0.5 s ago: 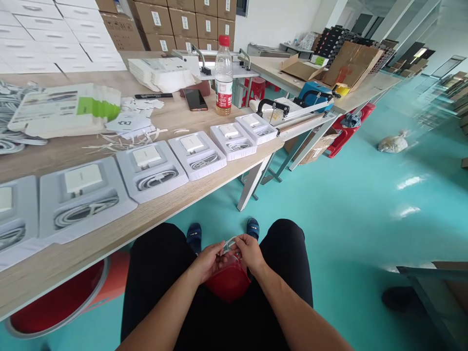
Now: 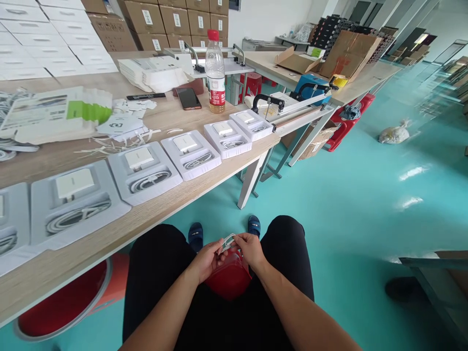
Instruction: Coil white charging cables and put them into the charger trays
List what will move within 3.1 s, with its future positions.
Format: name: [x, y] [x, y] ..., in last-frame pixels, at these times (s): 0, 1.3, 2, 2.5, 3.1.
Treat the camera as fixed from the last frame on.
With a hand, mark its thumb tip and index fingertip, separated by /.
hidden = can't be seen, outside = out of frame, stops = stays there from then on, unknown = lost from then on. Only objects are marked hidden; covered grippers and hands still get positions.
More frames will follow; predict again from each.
left hand: [226, 236]/[219, 252] [228, 235]/[219, 251] [232, 250]/[229, 241] [225, 246]/[227, 239] [230, 244]/[233, 240]
right hand: [233, 234]/[231, 239] [234, 236]/[233, 230] [234, 244]/[229, 239] [234, 244]/[231, 246] [231, 238]/[232, 241]

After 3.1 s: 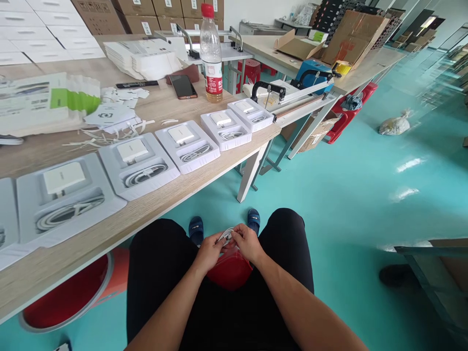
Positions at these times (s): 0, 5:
left hand: [230, 237]/[233, 233] [157, 265]/[171, 277]

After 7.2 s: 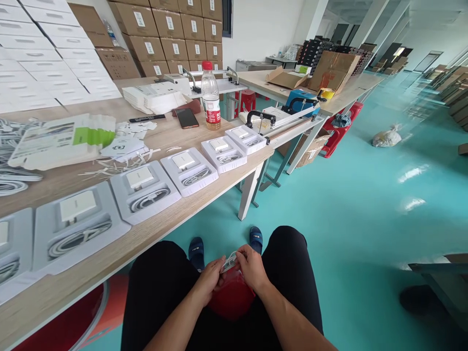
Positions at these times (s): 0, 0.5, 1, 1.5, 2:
left hand: [231, 253]/[225, 268] [229, 251]/[224, 268] [230, 259]/[229, 256] [225, 258]/[230, 259] [226, 262]/[231, 270]

